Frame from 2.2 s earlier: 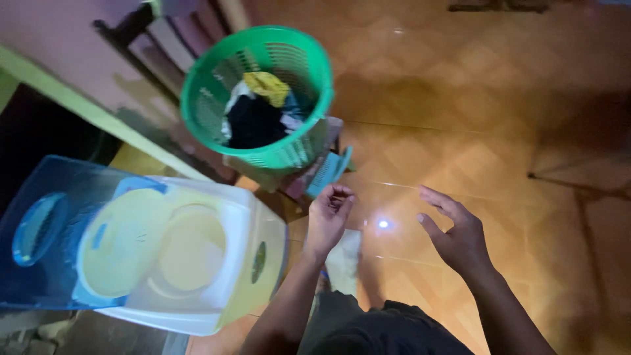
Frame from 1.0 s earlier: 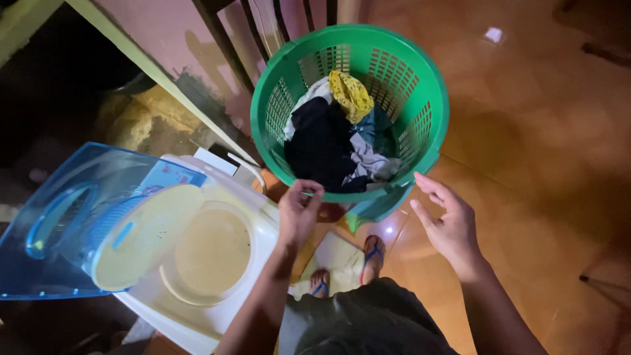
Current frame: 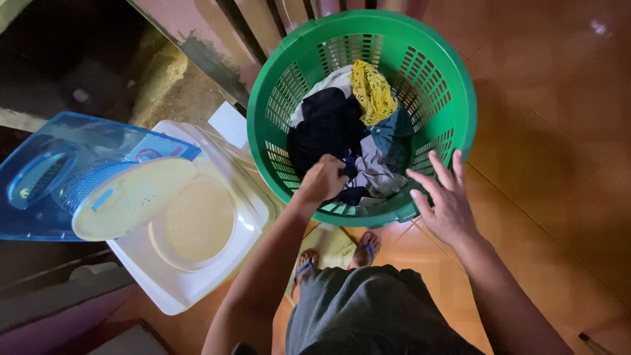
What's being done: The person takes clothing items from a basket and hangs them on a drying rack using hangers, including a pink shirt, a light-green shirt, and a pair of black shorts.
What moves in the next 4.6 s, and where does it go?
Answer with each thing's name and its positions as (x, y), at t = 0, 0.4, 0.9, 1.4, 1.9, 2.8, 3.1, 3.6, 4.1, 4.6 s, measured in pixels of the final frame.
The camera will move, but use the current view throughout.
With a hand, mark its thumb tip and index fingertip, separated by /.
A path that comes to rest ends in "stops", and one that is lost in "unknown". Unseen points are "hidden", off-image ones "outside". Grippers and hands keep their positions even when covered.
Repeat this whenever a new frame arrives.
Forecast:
teal green shirt: (392, 132) (392, 132) (392, 132) (392, 132) (392, 132) (392, 132) (392, 132) (388, 102) (393, 114) (404, 144)
yellow patterned cloth: (373, 93) (373, 93) (373, 93) (381, 91) (379, 108) (380, 142) (383, 149) stops
white garment: (326, 85) (326, 85) (326, 85) (326, 85) (336, 92) (353, 141) (364, 153) stops
black garment: (325, 133) (329, 129) (332, 124) (356, 97) stops
left hand: (345, 178)/(343, 165) (340, 185)/(344, 174) (298, 152)/(298, 145) (373, 113)/(379, 86) (357, 110)/(352, 101) (357, 194)/(354, 173) (376, 130)/(372, 125) (384, 121)/(374, 101) (377, 136)/(370, 123) (387, 117)/(397, 109)
right hand: (412, 192)/(410, 173) (416, 191)/(411, 171) (417, 191)/(411, 174) (414, 193)/(410, 176) (417, 189)/(414, 171) (418, 191)/(414, 173) (420, 189)/(416, 171) (419, 186)/(416, 169) (419, 187)/(417, 170) (401, 199)/(441, 157)

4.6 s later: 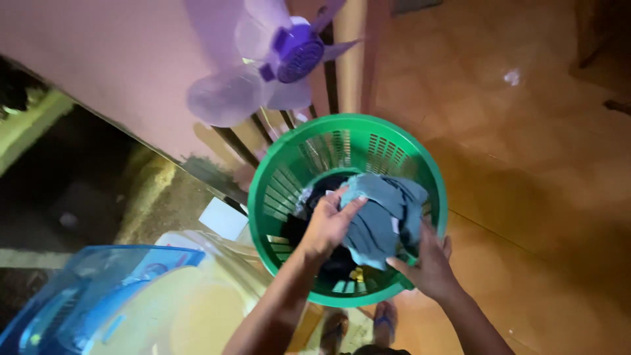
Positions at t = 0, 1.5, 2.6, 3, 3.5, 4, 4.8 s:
teal green shirt: (382, 217) outside hidden hidden outside hidden hidden
left hand: (363, 200)/(369, 192) (525, 342)/outside unknown
right hand: (392, 260)/(413, 218) outside unknown

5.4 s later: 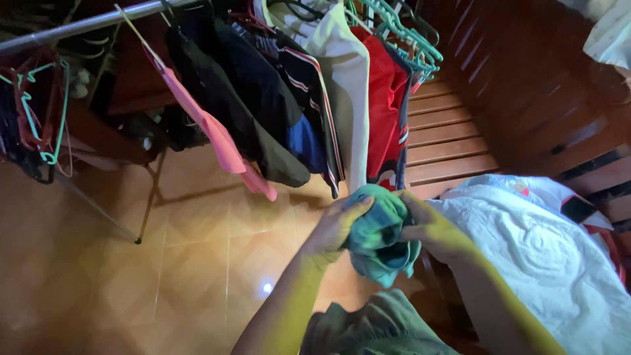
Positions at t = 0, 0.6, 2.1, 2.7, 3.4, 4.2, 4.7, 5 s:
teal green shirt: (382, 235) (377, 202) (380, 234) (363, 226) (380, 242) (374, 228) (386, 217) (399, 202)
left hand: (368, 198)/(382, 199) (347, 164)/(387, 174) (375, 227)/(362, 219) (344, 194)/(341, 196) (364, 227)/(377, 223) (334, 200)/(345, 197) (378, 229)/(356, 223) (357, 246)/(334, 250)
right hand: (399, 234)/(387, 200) (390, 229)/(380, 227) (400, 218)/(388, 193) (403, 211)/(395, 216) (414, 220)/(388, 187) (407, 208)/(382, 210) (402, 192)/(385, 194) (447, 166)/(424, 165)

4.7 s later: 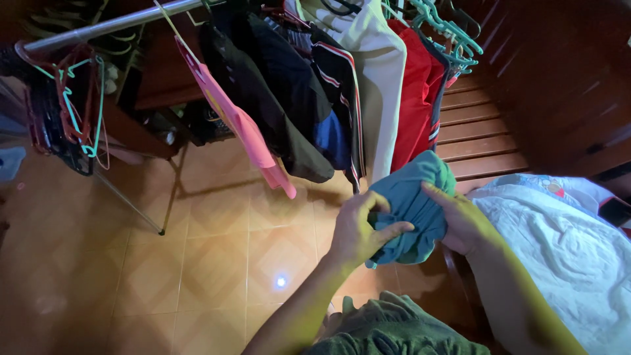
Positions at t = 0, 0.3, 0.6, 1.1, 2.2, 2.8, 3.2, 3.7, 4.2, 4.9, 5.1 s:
teal green shirt: (412, 209) (425, 195) (420, 201) (415, 214) (402, 214) (419, 216) (418, 219) (408, 214) (401, 222) (397, 207) (391, 212)
left hand: (405, 220)/(382, 214) (382, 238)/(359, 241) (376, 249)/(358, 253) (392, 210)/(378, 203) (312, 183)/(327, 178) (362, 199)/(355, 194) (393, 205)/(385, 201) (381, 183)/(371, 186) (378, 185)/(375, 188) (303, 164)/(309, 166) (318, 164)/(332, 165)
right hand: (428, 184)/(411, 187) (477, 158)/(452, 157) (466, 162)/(445, 161) (445, 165)/(421, 167) (453, 182)/(426, 183) (450, 188)/(438, 180) (419, 211)/(413, 187) (421, 209)/(414, 188) (423, 218)/(414, 199) (465, 206)/(450, 200) (451, 207)/(446, 189)

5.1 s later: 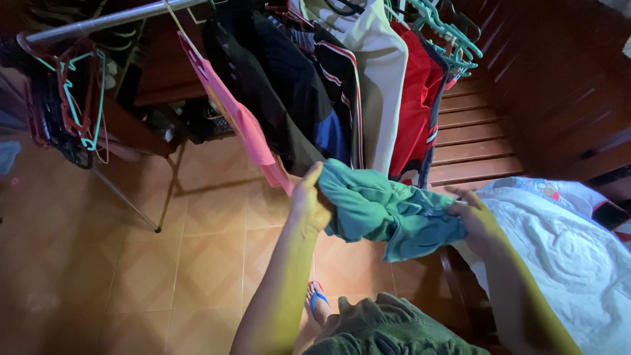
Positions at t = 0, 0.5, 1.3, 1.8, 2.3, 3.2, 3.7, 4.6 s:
teal green shirt: (390, 212) (371, 209) (388, 212) (404, 225) (409, 213) (368, 217) (376, 199) (408, 209)
left hand: (320, 163)/(333, 164) (333, 163)/(353, 160) (336, 173)/(341, 184) (405, 206)/(390, 190) (396, 221)/(386, 214) (367, 156)/(381, 168) (340, 125)/(360, 132) (394, 217)/(391, 187)
right hand: (450, 209)/(445, 191) (393, 214)/(387, 203) (449, 173)/(428, 177) (420, 179)/(409, 181) (472, 158)/(454, 158) (412, 209)/(420, 198) (374, 265)/(370, 231) (438, 166)/(409, 166)

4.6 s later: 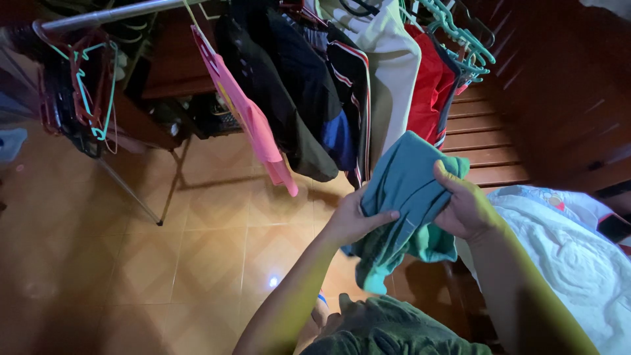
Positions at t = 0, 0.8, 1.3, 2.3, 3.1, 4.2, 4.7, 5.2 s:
teal green shirt: (409, 207) (409, 204) (377, 224) (396, 222) (259, 238) (228, 191) (174, 194) (159, 188)
left hand: (396, 215)/(393, 185) (312, 187)/(312, 186) (359, 184)/(359, 184) (351, 238)/(352, 221) (276, 201)/(282, 195) (159, 207)/(159, 194) (157, 173)/(149, 161) (151, 165)/(150, 157)
right hand: (440, 163)/(411, 162) (502, 162)/(481, 160) (448, 218)/(461, 212) (423, 168)/(412, 163) (286, 215)/(281, 195) (252, 168)/(255, 173) (201, 173)/(202, 168) (128, 115)/(132, 103)

